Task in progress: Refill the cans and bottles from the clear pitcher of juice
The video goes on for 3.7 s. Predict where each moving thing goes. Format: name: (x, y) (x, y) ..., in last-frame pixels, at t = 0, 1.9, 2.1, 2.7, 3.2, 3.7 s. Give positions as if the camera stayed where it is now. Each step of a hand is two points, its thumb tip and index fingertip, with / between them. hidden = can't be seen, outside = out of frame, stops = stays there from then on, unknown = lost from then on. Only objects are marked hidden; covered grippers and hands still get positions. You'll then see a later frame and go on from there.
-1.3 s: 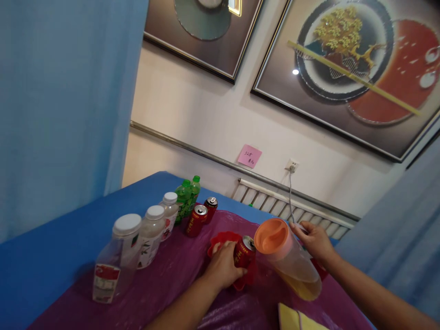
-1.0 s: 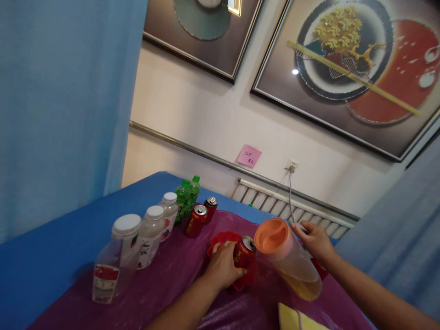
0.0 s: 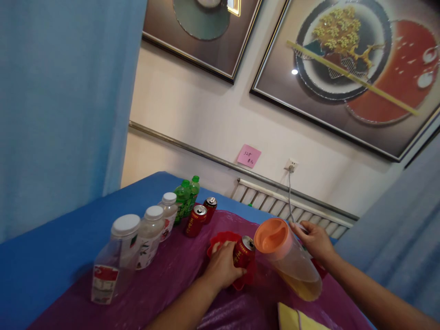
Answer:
clear pitcher with orange lid: (289, 259) (283, 252) stops
red can with gold lettering: (243, 252) (243, 246) (241, 244) (245, 243) (254, 252) (323, 291)
left hand: (245, 274)/(240, 250) (246, 262)/(241, 238) (245, 258)/(240, 232) (248, 257)/(244, 234) (254, 266)/(254, 239) (256, 260)/(252, 238)
right hand: (289, 224)/(303, 238) (312, 239)/(309, 251) (318, 244)/(312, 257) (277, 289)/(279, 278) (250, 267)/(263, 241) (316, 291)/(325, 279)

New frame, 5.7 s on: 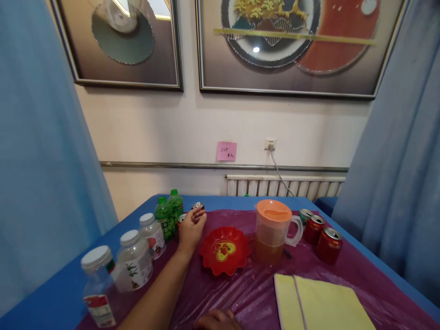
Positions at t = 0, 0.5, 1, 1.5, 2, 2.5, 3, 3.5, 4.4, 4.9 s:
red can with gold lettering: (182, 224) (185, 226) (185, 224) (226, 241) (230, 248) (236, 248) (237, 245) (238, 246) (220, 235) (224, 239)
left hand: (205, 214)/(201, 209) (192, 217)/(186, 208) (192, 221)/(180, 212) (234, 239)/(223, 222) (236, 256)/(227, 230) (231, 261)/(228, 234) (237, 261)/(232, 234) (237, 259)/(233, 234) (226, 243)/(218, 226) (228, 250)/(222, 234)

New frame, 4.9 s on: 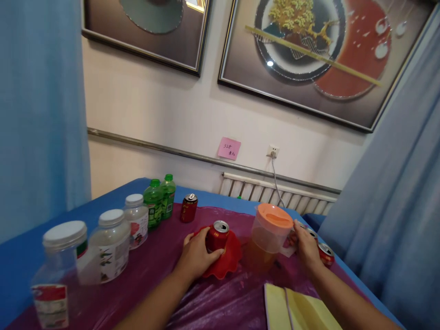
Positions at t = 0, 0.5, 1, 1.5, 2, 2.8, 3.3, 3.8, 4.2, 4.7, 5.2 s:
left hand: (221, 250)/(216, 231) (220, 254)/(215, 232) (221, 257)/(216, 235) (221, 258)/(216, 237) (223, 261)/(217, 243) stops

